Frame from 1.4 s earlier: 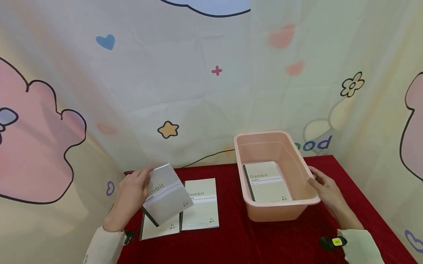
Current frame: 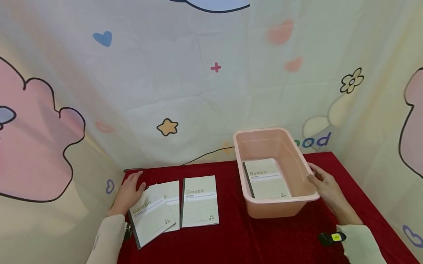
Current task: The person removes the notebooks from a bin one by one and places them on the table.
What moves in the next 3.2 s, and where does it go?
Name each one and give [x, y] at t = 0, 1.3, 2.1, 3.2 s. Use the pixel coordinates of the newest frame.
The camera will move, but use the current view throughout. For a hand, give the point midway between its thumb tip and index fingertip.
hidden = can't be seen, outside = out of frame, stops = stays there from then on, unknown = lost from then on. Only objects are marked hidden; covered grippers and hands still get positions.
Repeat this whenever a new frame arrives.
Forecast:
left hand: [150, 175] [210, 163] [246, 140] [265, 132]

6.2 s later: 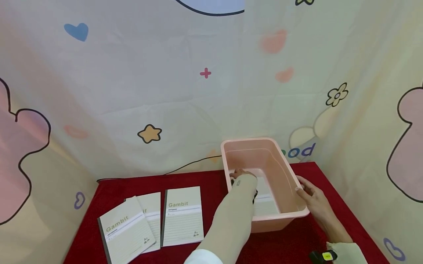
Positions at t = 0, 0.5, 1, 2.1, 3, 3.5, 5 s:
white Gambit notebook: hidden hidden hidden [242, 148] [180, 170] [188, 207] [193, 221]

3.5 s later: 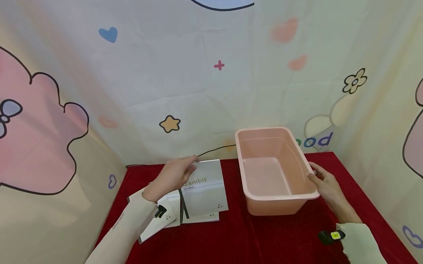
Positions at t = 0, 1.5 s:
white Gambit notebook: [204, 189] [209, 204]

